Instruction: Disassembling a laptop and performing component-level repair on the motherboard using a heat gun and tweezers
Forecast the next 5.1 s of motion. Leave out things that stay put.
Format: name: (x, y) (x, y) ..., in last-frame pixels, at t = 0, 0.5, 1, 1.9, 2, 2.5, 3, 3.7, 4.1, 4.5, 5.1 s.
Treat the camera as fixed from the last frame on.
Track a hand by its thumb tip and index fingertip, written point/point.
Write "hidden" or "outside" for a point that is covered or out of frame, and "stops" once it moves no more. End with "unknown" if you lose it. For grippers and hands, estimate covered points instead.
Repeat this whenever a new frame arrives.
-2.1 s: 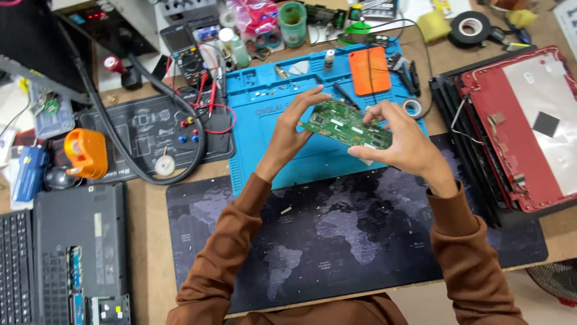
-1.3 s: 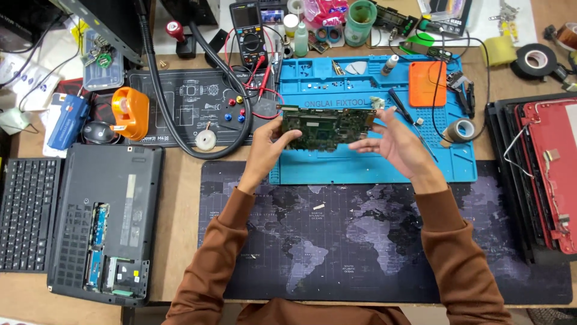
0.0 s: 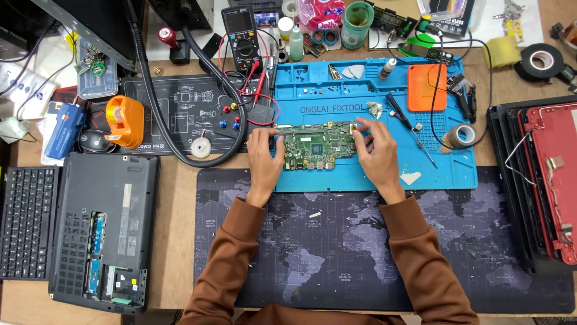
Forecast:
green laptop motherboard: (317, 144) (318, 146) (316, 146) (318, 147) (319, 148) (332, 141) (330, 149) (320, 153) stops
small flux dispenser with white cap: (388, 69) (388, 69) (388, 69) (388, 69) (388, 69) (388, 69) (388, 69) (388, 69) (379, 71) (319, 122) (320, 131)
left hand: (279, 137)/(279, 138) (282, 140)/(289, 137) (276, 125)/(283, 121) (297, 145)/(295, 125) (298, 149)/(295, 129) (296, 156)/(297, 156) (304, 177)/(298, 170) (289, 117)/(290, 122) (291, 120)/(292, 122) (290, 118)/(291, 124) (295, 121)/(293, 129)
right hand: (357, 131)/(357, 118) (354, 138)/(345, 136) (352, 138)/(346, 128) (338, 155)/(341, 120) (338, 149)/(344, 121) (367, 159)/(368, 156) (365, 170)/(363, 166) (383, 74)/(407, 56) (371, 73)/(377, 64) (310, 128)/(322, 115) (320, 132)/(320, 124)

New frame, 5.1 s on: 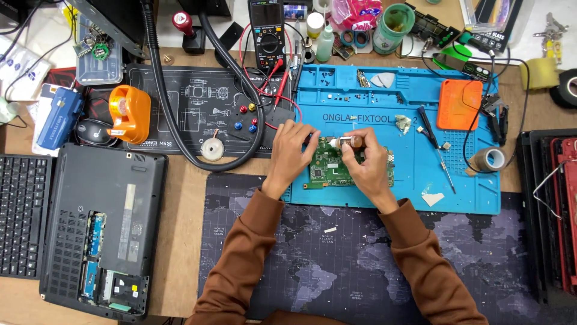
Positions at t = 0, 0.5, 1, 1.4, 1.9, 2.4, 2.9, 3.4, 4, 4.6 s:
small flux dispenser with white cap: (344, 143) (346, 143) (345, 143) (345, 144) (346, 143) (345, 143) (342, 142) (343, 143) (418, 91) (425, 80)
right hand: (346, 145)/(346, 136) (344, 147)/(346, 139) (344, 146)/(346, 139) (344, 146)/(345, 141) (343, 146)/(346, 140) (344, 145)/(346, 140) (341, 147)/(343, 140) (341, 149)/(345, 139) (413, 94)/(421, 85) (403, 94)/(448, 59)

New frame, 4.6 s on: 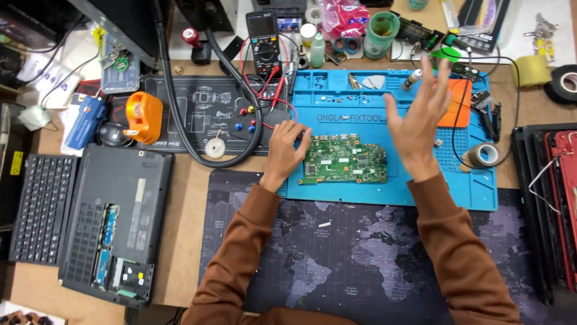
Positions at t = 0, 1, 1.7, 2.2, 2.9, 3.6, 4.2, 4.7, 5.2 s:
black heat gun with hose: (160, 27) (160, 27) (142, 4) (159, 25) (340, 136) (397, 172) (351, 178) (323, 189) (316, 185)
left hand: (310, 131)/(309, 135) (183, 53)/(170, 51) (152, 1)/(142, 2) (171, 39)/(156, 42) (286, 125)/(293, 110) (266, 144)/(249, 160) (258, 188)/(204, 179) (320, 190)/(314, 141) (327, 185)/(329, 161)
right hand: (388, 93)/(423, 57) (251, 154)/(251, 145) (251, 156)/(249, 141) (253, 169)/(251, 145) (300, 152)/(308, 111) (408, 131)/(399, 127) (356, 145)/(352, 141) (309, 177)/(306, 158) (331, 185)/(322, 156)

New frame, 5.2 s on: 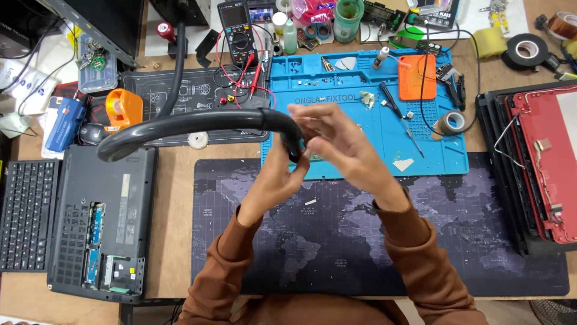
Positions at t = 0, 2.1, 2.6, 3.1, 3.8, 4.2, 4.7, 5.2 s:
black heat gun with hose: (293, 144) (211, 67) (208, 68) (208, 69) (215, 84) (214, 84) (216, 93) (239, 122)
left hand: (307, 153)/(306, 128) (216, 64)/(208, 60) (217, 63)/(207, 59) (217, 63)/(209, 58) (221, 78)/(212, 73) (221, 77)/(218, 73) (221, 86)/(213, 81) (245, 111)/(238, 107)

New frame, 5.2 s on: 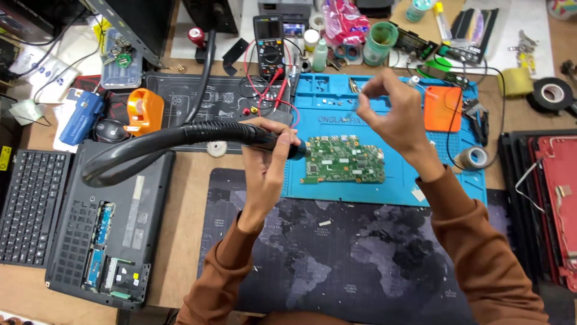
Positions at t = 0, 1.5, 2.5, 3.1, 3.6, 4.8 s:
black heat gun with hose: (278, 144) (330, 173) (318, 109) (312, 106) (309, 106) (316, 105)
long dark metal tweezers: hidden (412, 150) (372, 142) (355, 134) stops
left hand: (286, 135)/(278, 129) (326, 150)/(317, 179) (347, 94)/(330, 123) (338, 90)/(323, 121) (334, 91)/(319, 121) (342, 89)/(326, 121)
right hand: (360, 95)/(366, 93) (449, 162)/(409, 145) (362, 144)/(358, 136) (350, 139)/(350, 132) stops

